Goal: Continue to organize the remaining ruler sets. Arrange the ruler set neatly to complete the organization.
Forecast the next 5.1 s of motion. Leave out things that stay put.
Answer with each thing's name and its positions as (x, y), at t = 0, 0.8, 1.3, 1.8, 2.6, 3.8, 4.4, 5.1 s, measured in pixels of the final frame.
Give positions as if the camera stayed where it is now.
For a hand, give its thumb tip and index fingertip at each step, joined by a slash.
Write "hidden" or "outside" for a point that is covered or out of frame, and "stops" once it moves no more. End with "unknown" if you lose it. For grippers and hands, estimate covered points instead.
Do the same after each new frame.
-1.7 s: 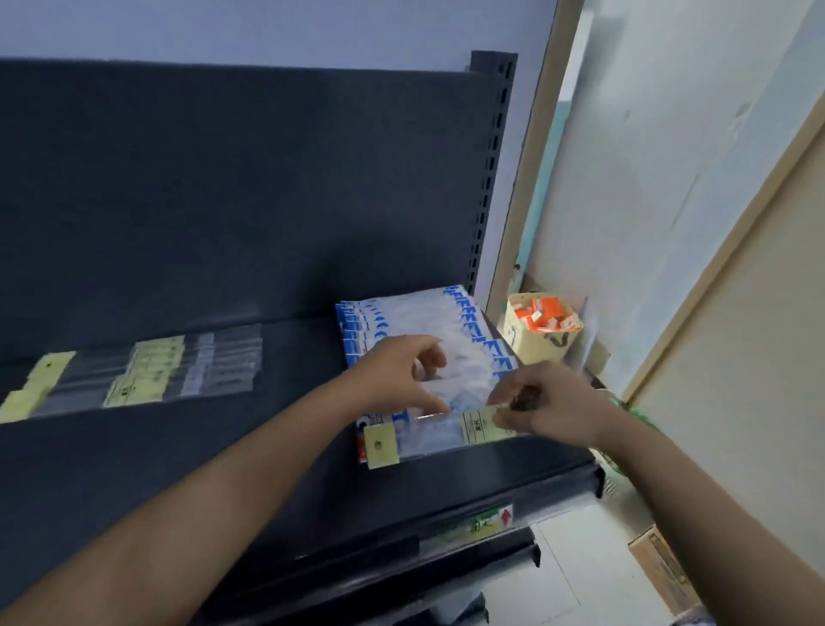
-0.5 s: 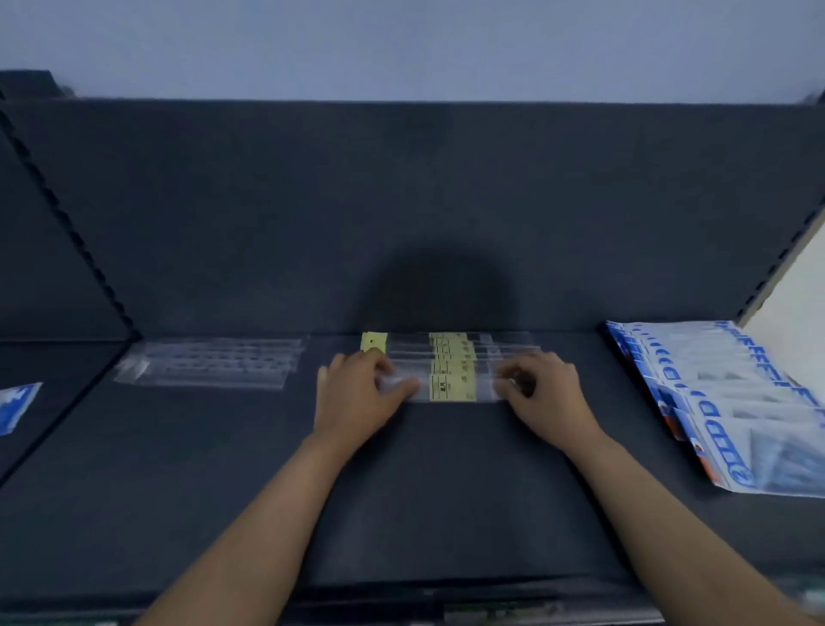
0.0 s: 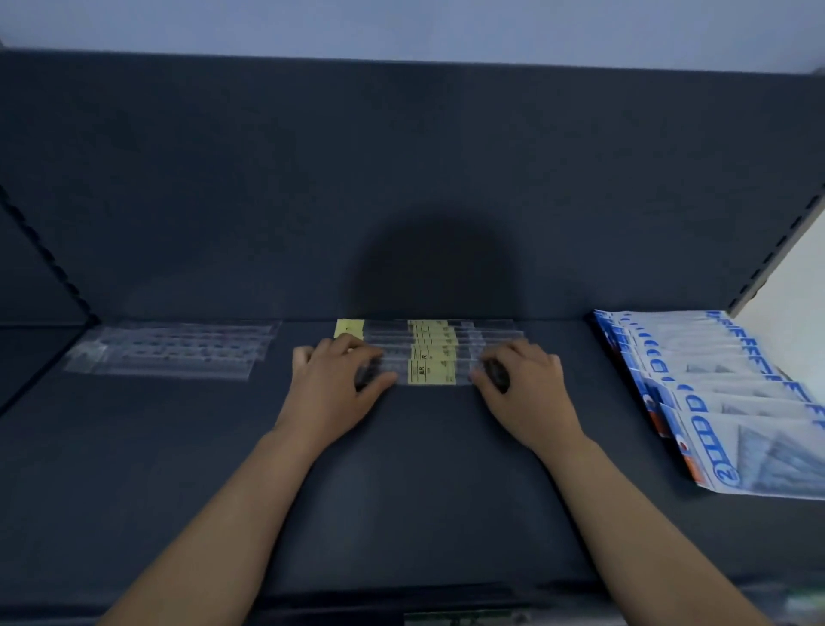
clear ruler pack with yellow label: (429, 372) (374, 414) hidden hidden hidden hidden hidden hidden
clear ruler pack with yellow label: hidden hidden hidden hidden outside outside outside (247, 398)
clear ruler pack with yellow label: hidden hidden hidden hidden outside outside outside (195, 497)
left hand: (394, 368)/(383, 350) (16, 401)/(2, 339) outside outside outside outside outside (183, 397)/(162, 246)
right hand: (477, 366)/(482, 360) (117, 385)/(138, 339) outside outside outside outside outside (217, 489)/(238, 479)

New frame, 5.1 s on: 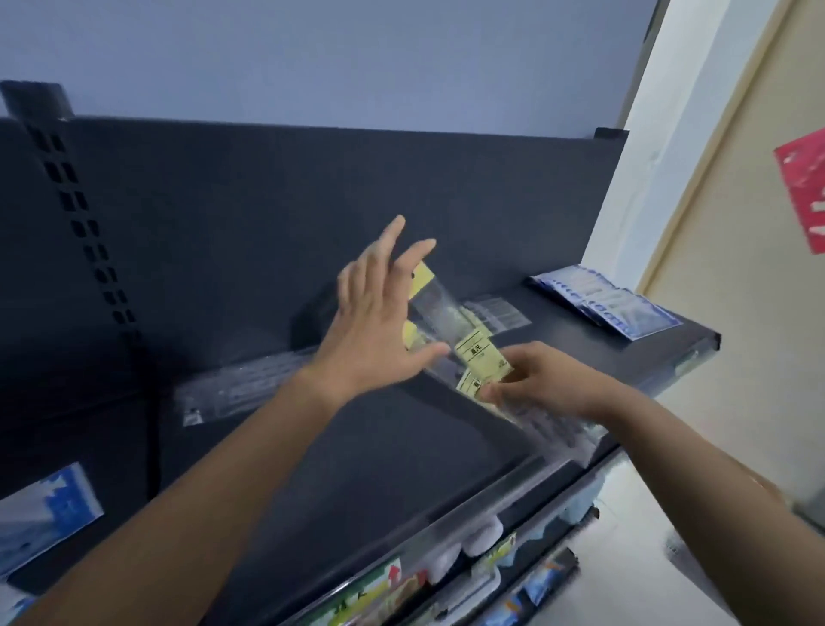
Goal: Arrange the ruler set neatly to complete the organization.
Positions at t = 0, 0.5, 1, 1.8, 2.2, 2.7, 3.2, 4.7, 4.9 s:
clear ruler pack with yellow label: (467, 338) (456, 311) (475, 340) (488, 333) hidden hidden hidden hidden hidden
clear ruler pack with yellow label: (487, 390) (556, 340) (550, 332) (517, 331) (525, 334) hidden hidden hidden hidden
left hand: (448, 342)/(433, 246) (434, 313)/(436, 313) (473, 333)/(453, 320) (486, 335)/(449, 320) (388, 383)/(286, 376) outside outside unknown
right hand: (477, 394)/(477, 390) (561, 349)/(560, 338) (535, 342)/(533, 335) (504, 339)/(488, 325) (393, 367)/(365, 333) outside outside outside outside

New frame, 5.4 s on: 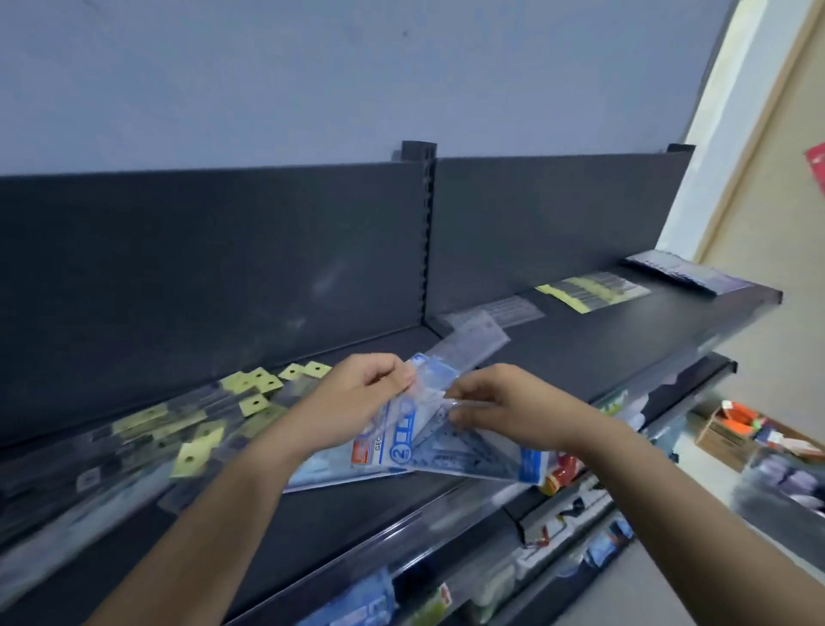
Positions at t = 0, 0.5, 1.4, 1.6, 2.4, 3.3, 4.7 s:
ruler in plain clear sleeve: (445, 361) (545, 335) (527, 305) (508, 311) hidden hidden hidden
blue and white geometry set pack: (451, 439) (635, 381) (572, 322) (597, 310) (751, 282) (730, 275) hidden
left hand: (411, 367)/(410, 400) (536, 330)/(540, 341) (556, 284)/(543, 298) (587, 303)/(578, 301) (732, 275)/(730, 276) (713, 263)/(687, 265) (659, 431)/(546, 453)
right hand: (448, 412)/(451, 422) (613, 360)/(611, 361) (556, 310)/(563, 313) (585, 298)/(596, 300) (757, 259)/(758, 261) (724, 256)/(709, 245) (616, 408)/(540, 346)

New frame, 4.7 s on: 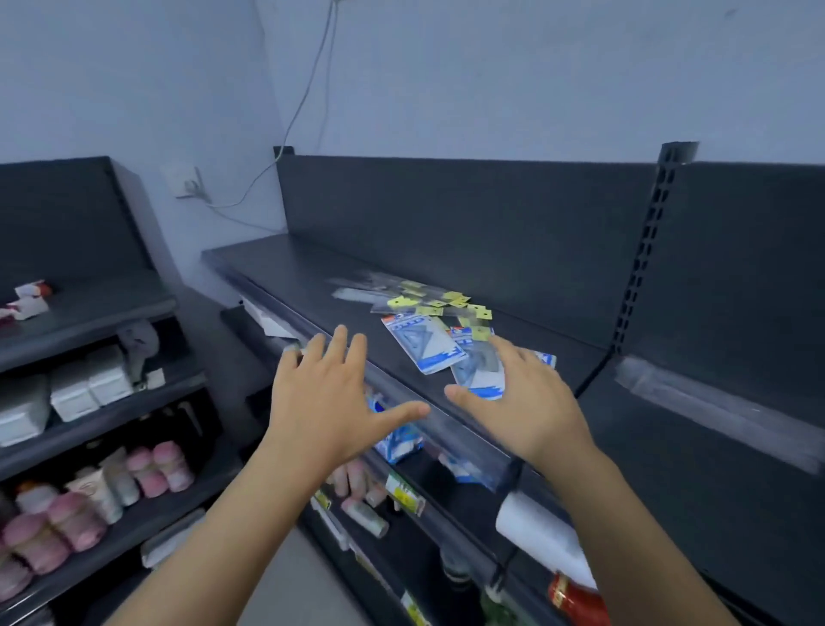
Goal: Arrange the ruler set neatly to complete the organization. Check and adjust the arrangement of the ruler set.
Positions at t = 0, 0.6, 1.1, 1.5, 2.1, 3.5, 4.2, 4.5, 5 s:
clear ruler pack with yellow label: hidden hidden (416, 275) (414, 274) (410, 243) (407, 274) (571, 441) (662, 481) outside
ruler in plain clear sleeve: hidden hidden hidden (414, 292) (415, 275) (401, 245) (578, 372) (660, 396) (706, 411)
left hand: (430, 407)/(364, 325) (379, 295)/(360, 279) (396, 282)/(407, 282) (401, 287)/(412, 284) (403, 256)/(405, 259) (392, 249)/(390, 248) (569, 365)/(584, 365) (664, 401)/(681, 400) (756, 423)/(762, 409)
right hand: (444, 381)/(484, 325) (395, 300)/(418, 282) (410, 280)/(428, 277) (417, 287)/(429, 285) (407, 266)/(424, 269) (432, 285)/(429, 281) (634, 490)/(624, 474) (753, 542)/(736, 524) outside

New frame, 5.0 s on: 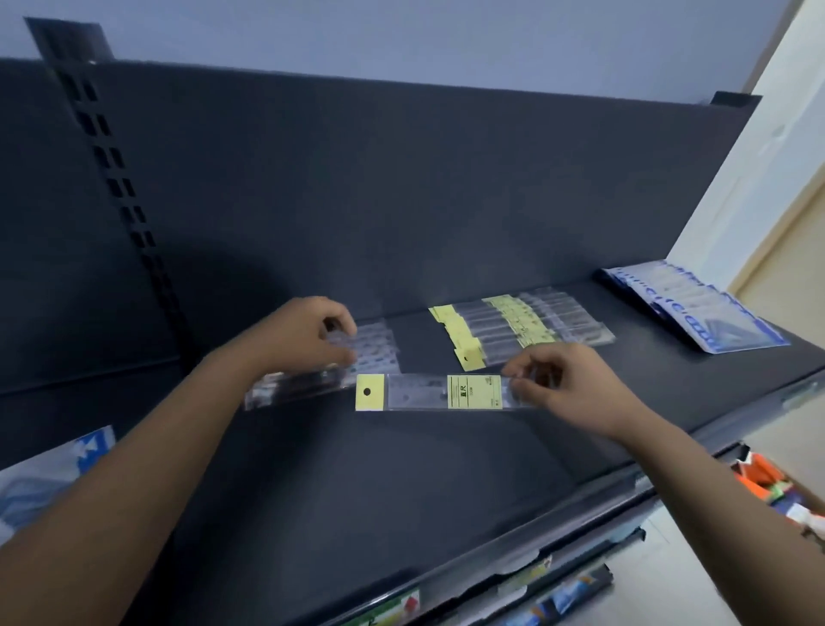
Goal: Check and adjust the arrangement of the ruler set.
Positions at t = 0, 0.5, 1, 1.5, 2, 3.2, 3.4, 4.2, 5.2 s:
clear ruler pack with yellow label: (462, 392) (559, 350) (588, 344) (632, 358) hidden hidden hidden hidden hidden
ruler in plain clear sleeve: (320, 377) (340, 381) (340, 381) (340, 381) hidden hidden hidden hidden hidden
blue and white geometry set pack: outside outside outside outside outside outside outside outside (110, 546)
clear ruler pack with yellow label: hidden hidden hidden hidden hidden outside outside outside (21, 411)
left hand: (356, 359)/(353, 344) (533, 355)/(525, 345) (538, 354)/(522, 342) (479, 402)/(392, 380) unknown
right hand: (511, 382)/(505, 382) (571, 341)/(566, 339) (570, 336)/(554, 332) (508, 377)/(476, 327) outside outside outside outside (72, 549)/(67, 513)

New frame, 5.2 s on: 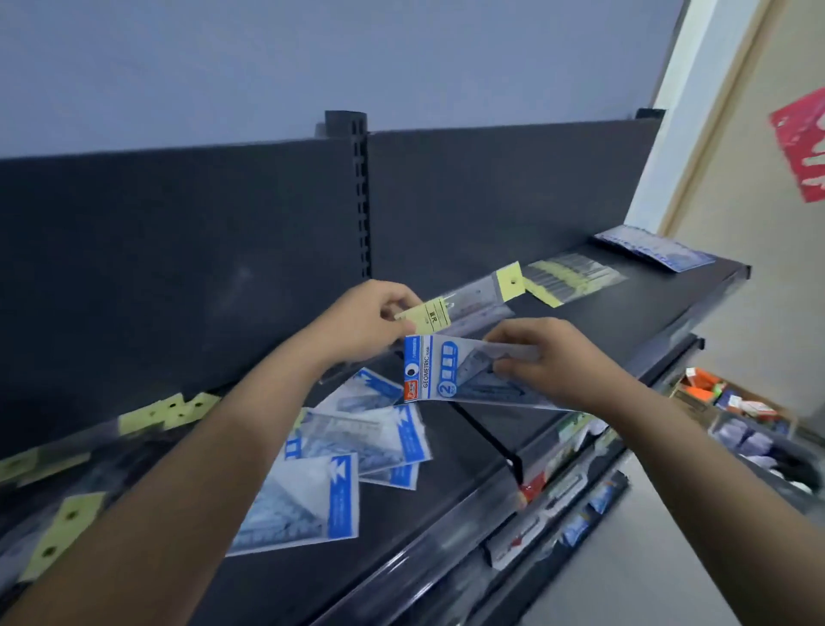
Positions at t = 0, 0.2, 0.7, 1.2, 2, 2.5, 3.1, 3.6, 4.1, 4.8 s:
blue and white geometry set pack: (490, 374) (586, 366) (718, 318) (684, 268) (675, 270) (674, 268) (662, 274) (692, 262) (685, 259) (698, 246)
clear ruler pack with yellow label: (436, 314) (513, 313) (652, 274) (628, 225) (595, 278) (558, 301) (577, 293) stops
left hand: (414, 323)/(426, 318) (502, 320)/(519, 308) (658, 287)/(652, 283) (660, 234)/(646, 229) (628, 271)/(633, 267) (596, 288)/(587, 280) (625, 255)/(610, 255) (670, 265)/(670, 260) (673, 260)/(644, 259) (685, 245)/(649, 241)
right hand: (497, 363)/(484, 351) (591, 354)/(583, 342) (730, 306)/(719, 300) (687, 258)/(689, 256) (660, 261)/(660, 262) (655, 260)/(655, 262) (644, 265)/(648, 269) (686, 252)/(691, 251) (682, 250)/(672, 248) (689, 235)/(673, 218)

